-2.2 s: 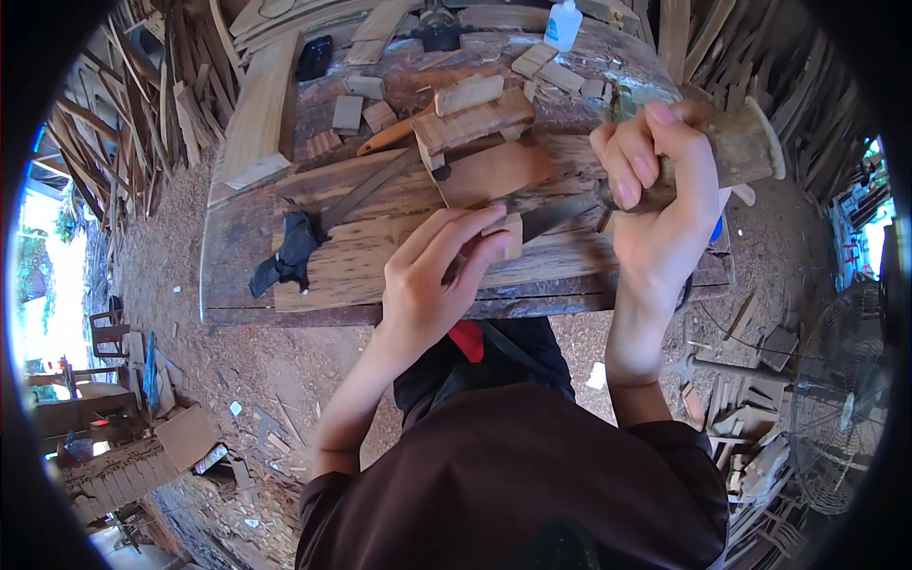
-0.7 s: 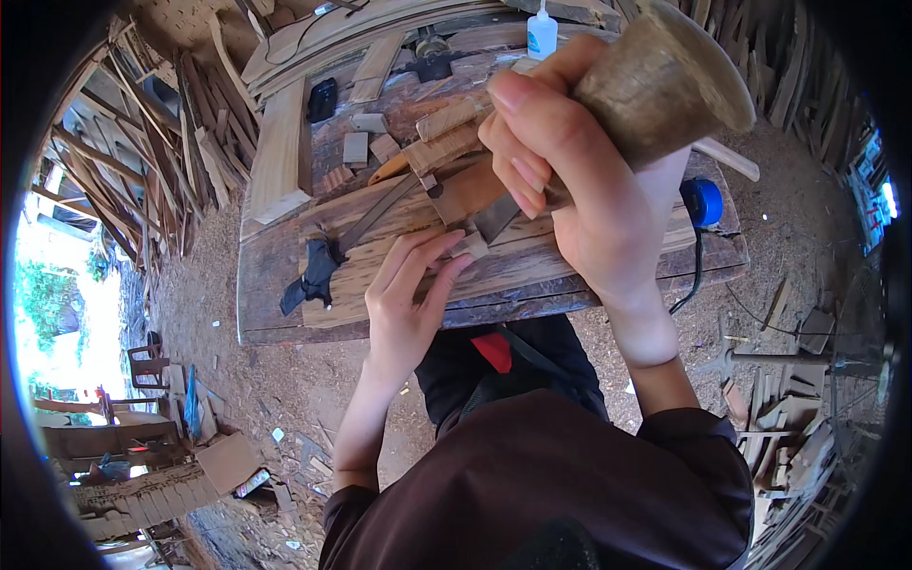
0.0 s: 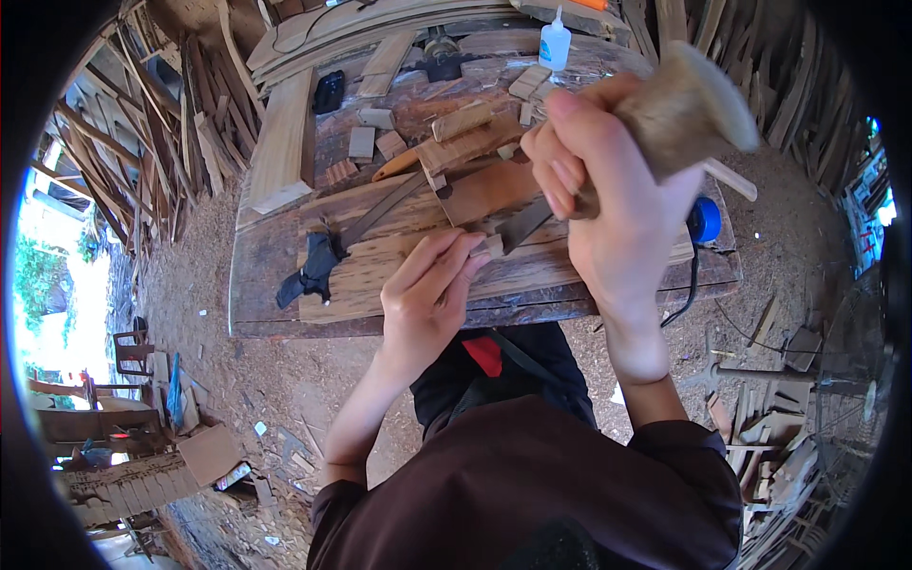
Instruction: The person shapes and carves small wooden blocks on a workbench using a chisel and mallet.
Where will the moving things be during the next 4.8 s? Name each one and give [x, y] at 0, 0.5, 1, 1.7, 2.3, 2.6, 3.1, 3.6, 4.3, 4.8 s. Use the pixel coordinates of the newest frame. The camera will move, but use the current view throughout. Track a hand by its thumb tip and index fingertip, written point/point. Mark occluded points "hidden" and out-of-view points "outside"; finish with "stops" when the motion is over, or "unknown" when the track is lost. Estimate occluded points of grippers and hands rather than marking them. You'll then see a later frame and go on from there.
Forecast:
wide chisel with wooden handle: [613, 164] [597, 173] [637, 180] [661, 198] [665, 247] [658, 195] [638, 185] [610, 185] [676, 205] [679, 204]
small pale wooden block: [486, 247] [489, 240] [490, 246] [491, 255] [500, 269] [499, 255] [502, 260] [502, 261] [501, 254] [502, 253]
right hand: [571, 103]/[581, 118] [571, 117]/[586, 138] [620, 92]/[635, 131] [700, 111]/[695, 162] [684, 198]/[686, 225] [621, 141]/[639, 167] [597, 119]/[602, 151] [527, 148]/[538, 159] [615, 135]/[607, 157] [651, 141]/[658, 185]

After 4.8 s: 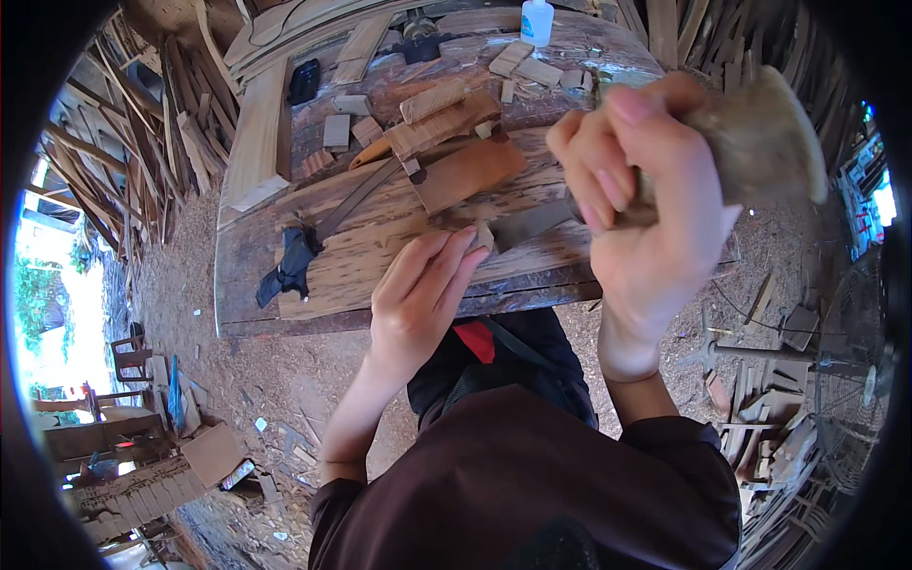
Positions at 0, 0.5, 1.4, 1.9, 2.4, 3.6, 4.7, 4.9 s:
wide chisel with wooden handle: [663, 178] [641, 175] [605, 161] [627, 166] [626, 173] [632, 171] [667, 214] [668, 235]
small pale wooden block: [480, 238] [476, 239] [464, 244] [472, 242] [473, 244] [470, 241] [466, 240] [466, 250]
left hand: [469, 257]/[465, 234] [470, 255]/[464, 233] [447, 247]/[445, 221] [455, 255]/[461, 226] [459, 258]/[461, 230] [456, 254]/[456, 227] [456, 255]/[443, 223] [469, 284]/[461, 249]
right hand: [625, 106]/[636, 157] [577, 106]/[594, 146] [545, 109]/[564, 131] [574, 90]/[577, 122] [589, 109]/[598, 156] [531, 122]/[558, 152] [673, 163]/[683, 183] [671, 188]/[687, 212]

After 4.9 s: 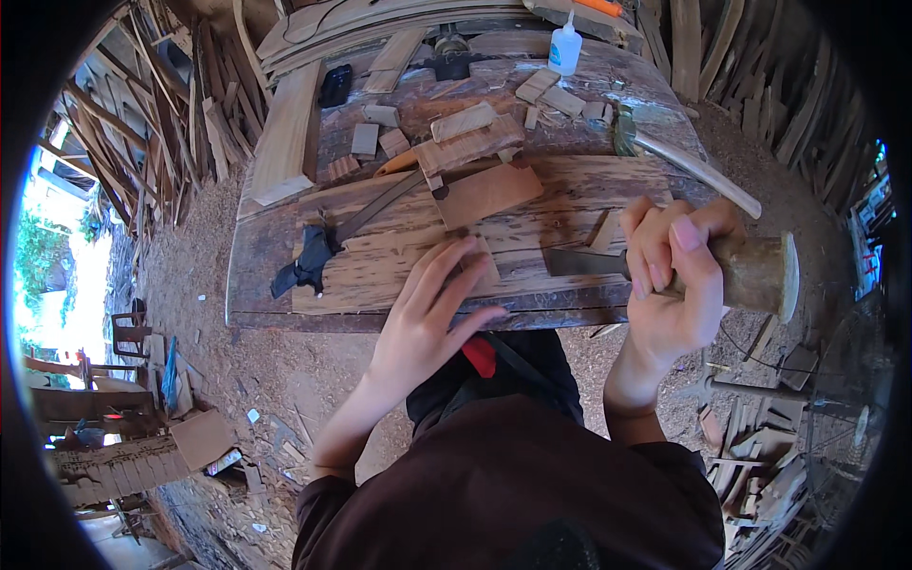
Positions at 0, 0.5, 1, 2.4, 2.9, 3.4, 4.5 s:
wide chisel with wooden handle: [673, 268] [657, 227] [631, 203] [579, 175] [581, 186] [586, 186] [611, 211]
left hand: [481, 298]/[477, 264] [469, 272]/[461, 244] [465, 269]/[462, 244] unknown
right hand: [679, 225]/[692, 248] [608, 167]/[625, 189] [583, 145]/[597, 171] [507, 124]/[529, 133] [497, 147]/[518, 162] [528, 142]/[539, 159] [572, 133]/[571, 146]

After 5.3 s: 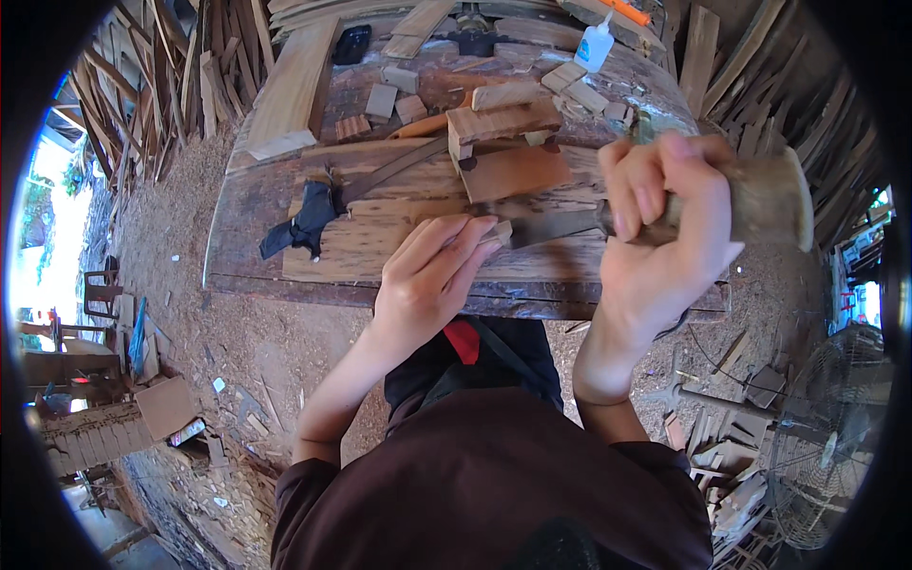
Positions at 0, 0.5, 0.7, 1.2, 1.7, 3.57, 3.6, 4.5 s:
wide chisel with wooden handle: [667, 214] [657, 217] [635, 200] [701, 246] [722, 217] [649, 198] [647, 208] [615, 215]
small pale wooden block: [499, 234] [496, 232] [487, 232] [507, 225] [503, 226] [471, 223] [467, 223] [494, 250]
left hand: [484, 247]/[485, 222] [481, 246]/[483, 219] [473, 243]/[473, 216] [484, 238]/[490, 210] [490, 242]/[492, 217] [451, 230]/[447, 195] [446, 229]/[437, 191] [491, 279]/[460, 231]
right hand: [641, 139]/[652, 159] [648, 148]/[652, 172] [606, 137]/[622, 163] [713, 184]/[709, 212] [729, 133]/[715, 167] [657, 152]/[655, 170] [669, 168]/[663, 182] [602, 266]/[619, 214]

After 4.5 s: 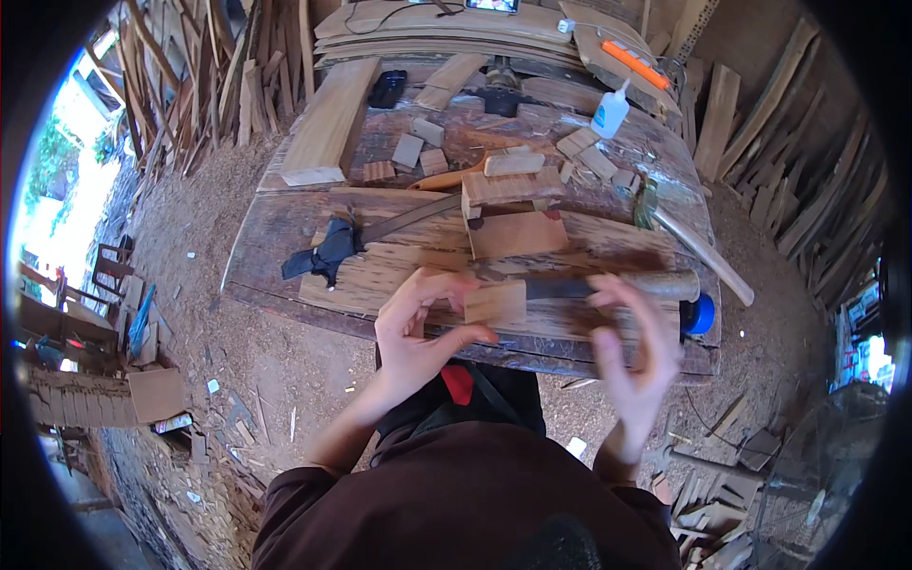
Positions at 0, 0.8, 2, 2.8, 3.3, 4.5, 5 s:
small pale wooden block: [494, 302] [575, 278] [514, 308] [523, 294] [574, 304] [632, 362] [578, 361]
wooden block assembly with brown base: [513, 204] [509, 205] [377, 268] [394, 322] [374, 236] [560, 325] [559, 312]
left hand: [489, 328]/[466, 282] [493, 268]/[448, 177] [406, 335]/[306, 280] [389, 392]/[308, 306] [392, 304]/[276, 254] [528, 376]/[517, 291] [537, 374]/[504, 290]
right hand: [591, 327]/[611, 280] [588, 281]/[595, 253] [507, 331]/[523, 307] [514, 316]/[526, 284] [556, 318]/[580, 305] [614, 380]/[660, 375] [558, 379]/[596, 379]

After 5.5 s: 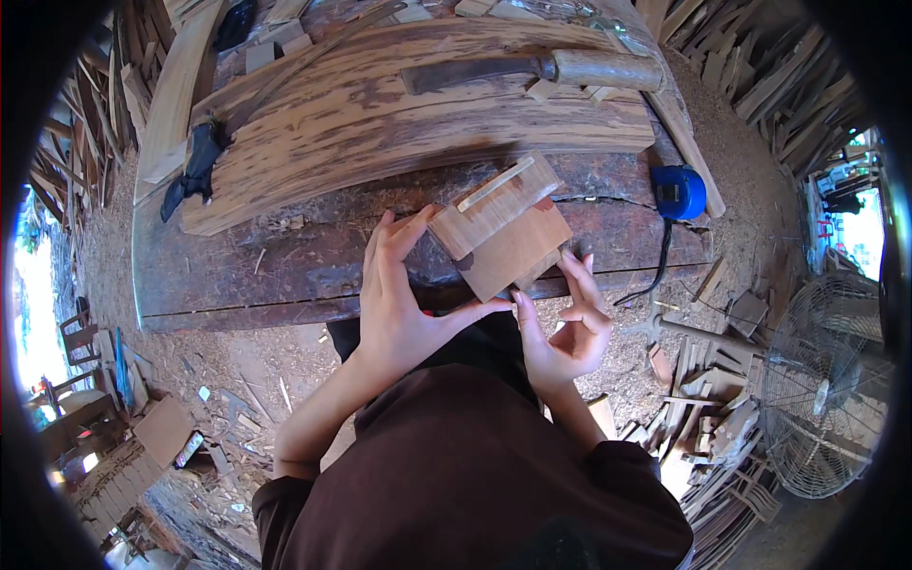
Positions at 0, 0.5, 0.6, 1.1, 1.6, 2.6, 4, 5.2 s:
small pale wooden block: [537, 271] [536, 270] [534, 271] [535, 269] [535, 263] [534, 258] [589, 275] [493, 294]
wooden block assembly with brown base: [500, 224] [498, 225] [499, 224] [499, 225] [500, 217] [500, 212] [481, 213] [256, 274]
left hand: [493, 306]/[419, 218] [491, 303]/[416, 220] [491, 301]/[417, 218] [494, 295]/[423, 217] [493, 294]/[419, 213] [492, 285]/[424, 202] [476, 289]/[400, 212] [460, 338]/[401, 255]
right hand: [514, 297]/[562, 305] [513, 293]/[555, 272] [512, 293]/[551, 265] [510, 291]/[545, 265] [518, 282]/[547, 255] [517, 282]/[547, 251] [613, 307]/[598, 224] [521, 252]/[486, 281]

